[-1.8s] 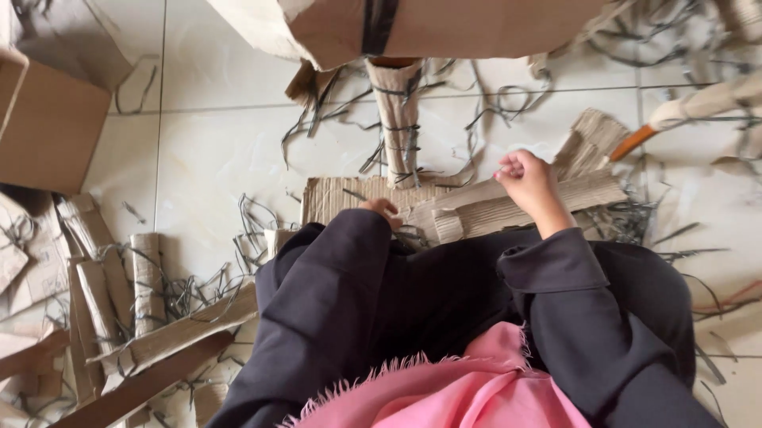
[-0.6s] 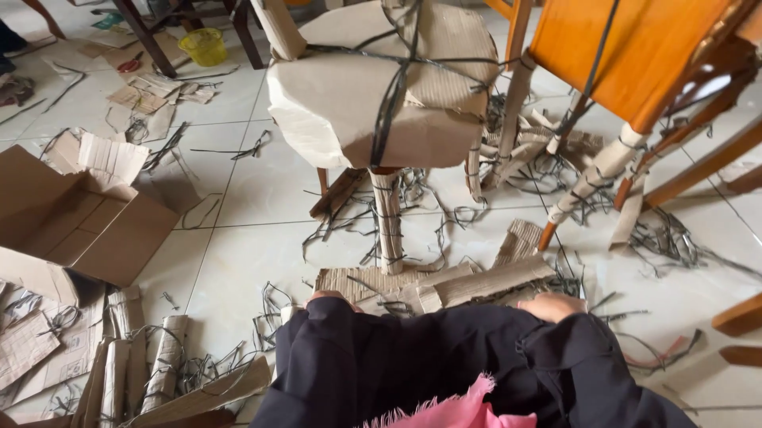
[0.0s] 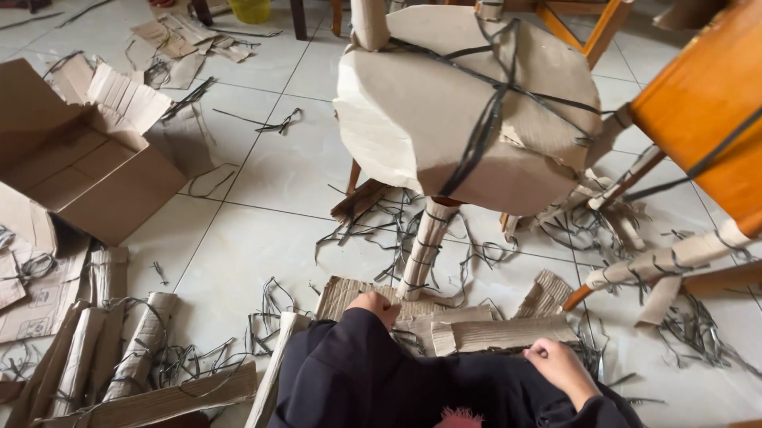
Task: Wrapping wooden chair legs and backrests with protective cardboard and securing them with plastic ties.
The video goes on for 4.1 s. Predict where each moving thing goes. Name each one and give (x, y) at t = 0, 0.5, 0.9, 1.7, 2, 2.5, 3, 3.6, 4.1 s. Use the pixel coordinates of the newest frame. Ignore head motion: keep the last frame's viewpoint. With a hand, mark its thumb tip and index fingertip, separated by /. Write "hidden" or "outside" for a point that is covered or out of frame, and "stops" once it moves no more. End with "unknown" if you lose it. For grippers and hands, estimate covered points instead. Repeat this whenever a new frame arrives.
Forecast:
cardboard-wrapped wooden chair bundle: (464, 113) (464, 113) (471, 123) (454, 120) (445, 120) (407, 128) (433, 131) (433, 119) (422, 108)
left hand: (396, 307)/(387, 320) (366, 244)/(370, 265) (326, 210)/(344, 227) (360, 126)/(379, 135) (348, 135)/(368, 140) (335, 163)/(355, 164) (452, 205)/(444, 187) (330, 167)/(338, 175) (370, 165)/(386, 170)
right hand: (526, 353)/(532, 359) (427, 221)/(466, 207) (429, 225)/(442, 213) (422, 221)/(429, 207) (418, 229)/(428, 211) (425, 228)/(440, 213) (471, 234)/(492, 227) (382, 220)/(403, 205) (432, 175)/(431, 170)

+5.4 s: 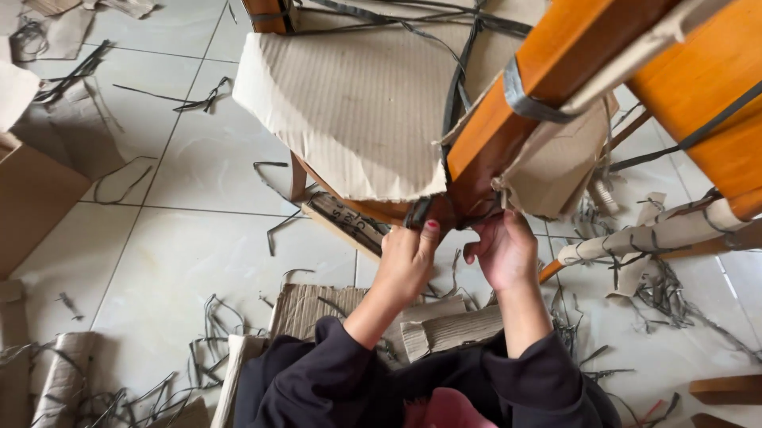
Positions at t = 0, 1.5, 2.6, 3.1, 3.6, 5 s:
cardboard-wrapped wooden chair bundle: (441, 113) (441, 151) stops
corrugated cardboard strip: (462, 329) (457, 303) (425, 253) (426, 257) (423, 260) (434, 238)
dark plastic tie: hidden hidden hidden (414, 303) (442, 263) (450, 249)
left hand: (433, 222)/(434, 214) (379, 319)/(369, 317) (404, 289)/(390, 273) (397, 287)/(388, 273) (389, 245)/(391, 246) (436, 252)/(446, 251)
right hand: (518, 205)/(481, 214) (457, 304)/(450, 299) (436, 273)/(455, 261) (409, 316)/(422, 313) (467, 274)/(464, 270) (453, 257)/(454, 247)

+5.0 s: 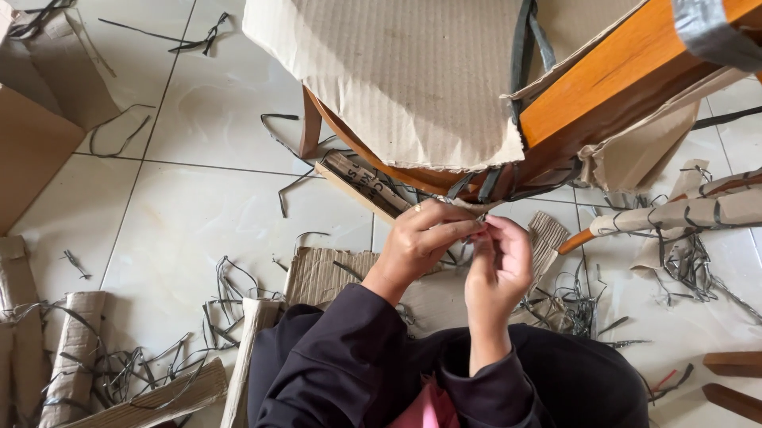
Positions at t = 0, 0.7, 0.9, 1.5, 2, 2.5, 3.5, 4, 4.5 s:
corrugated cardboard strip: (464, 207) (462, 204) (462, 204) (439, 226) stops
dark plastic tie: (482, 220) (480, 230) (473, 224) (468, 227) (471, 218) (451, 226) (452, 202) (460, 210) (431, 201)
left hand: (469, 224)/(480, 223) (470, 224)/(475, 219) (470, 223)/(474, 218) (465, 231)/(468, 236) (461, 236)/(467, 241) (415, 192)/(441, 213) (446, 199)/(441, 199) (448, 208)/(445, 206) (442, 212)/(443, 212)
right hand: (483, 228)/(486, 217) (486, 238)/(496, 217) (475, 224)/(482, 216) (480, 230)/(492, 220) (474, 227)/(478, 213) (458, 244)/(461, 249) (467, 199)/(481, 213) (481, 223)/(495, 230) (424, 221)/(435, 217)

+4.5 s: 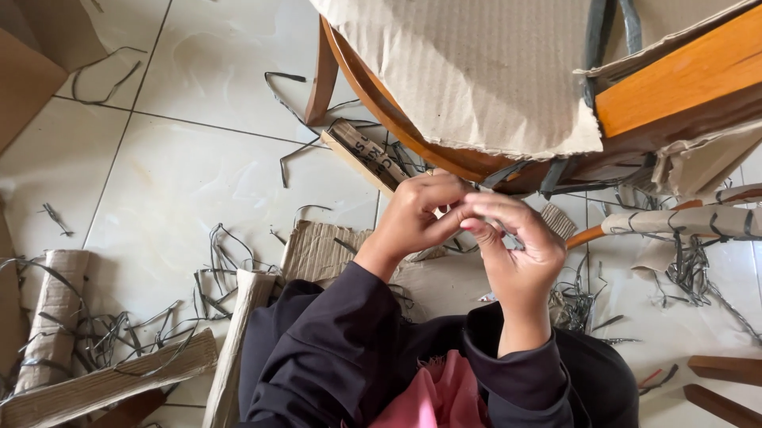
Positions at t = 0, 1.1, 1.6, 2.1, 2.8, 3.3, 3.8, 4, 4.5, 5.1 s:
dark plastic tie: (472, 193) (480, 188) (473, 185) (478, 199) (490, 203) (503, 205) stops
dark plastic tie: hidden hidden hidden hidden hidden hidden hidden (452, 242) (439, 241) (468, 275)
left hand: (481, 207)/(481, 206) (474, 203)/(465, 187) (475, 201)/(450, 210) (476, 211)/(447, 170) (466, 194)/(439, 182) (417, 244)/(414, 220) (401, 267)/(392, 245) (399, 265)/(388, 250) (414, 271)/(407, 253) (475, 278)/(483, 293)
right hand: (464, 215)/(475, 212) (491, 193)/(490, 192) (485, 196)/(484, 196) (484, 205)/(484, 209) (535, 216)/(528, 208) (514, 310)/(511, 311) (465, 290)/(458, 281) (455, 270)/(451, 255) (456, 253)/(448, 239) (478, 291)/(463, 267)

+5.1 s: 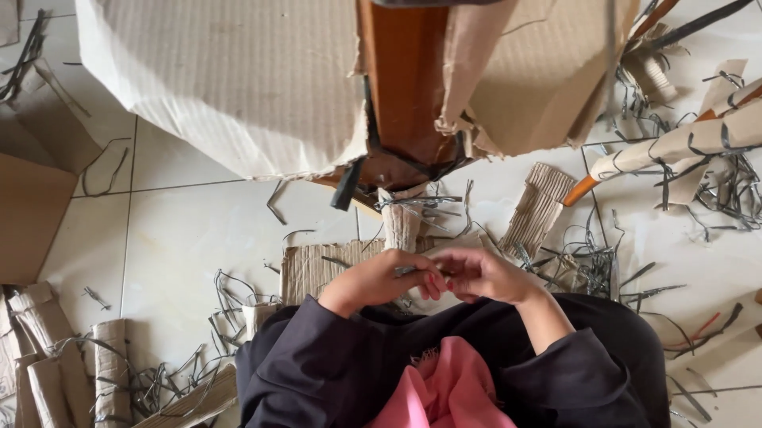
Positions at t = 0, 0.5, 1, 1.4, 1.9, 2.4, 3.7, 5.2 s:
dark plastic tie: (426, 272) (445, 256) (424, 215) (396, 202) (421, 231) (413, 248) (411, 239) (401, 216)
left hand: (428, 276)/(441, 289) (365, 257)/(372, 263) (377, 203)/(389, 203) (351, 189)/(366, 183) (396, 238)/(394, 231) (406, 234)/(410, 231) (394, 247)/(402, 251) (363, 176)/(376, 192)
right hand: (447, 285)/(428, 263) (521, 260)/(516, 260) (466, 200)/(455, 196) (439, 210)/(434, 216) (462, 234)/(450, 236) (420, 260)/(409, 260) (431, 230)/(424, 221) (415, 247)/(428, 250)

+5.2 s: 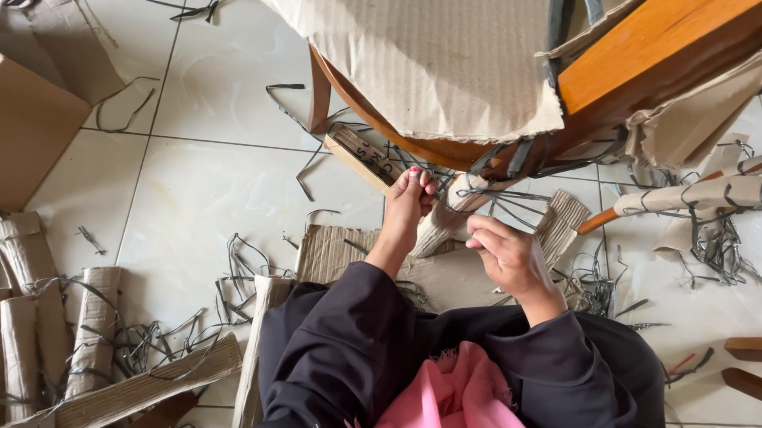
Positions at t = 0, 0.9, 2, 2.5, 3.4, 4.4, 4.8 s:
left hand: (412, 167)/(423, 184) (428, 197)/(419, 181) (419, 185)/(429, 201) (418, 182)/(433, 202) (445, 210)/(448, 212) (442, 197)/(440, 176) (432, 183)/(433, 167)
right hand: (465, 238)/(473, 244) (455, 253)/(464, 262) (455, 242)/(461, 251) (455, 242)/(460, 251) (445, 214)/(451, 213) (447, 211)/(447, 216) (447, 210)/(442, 213)

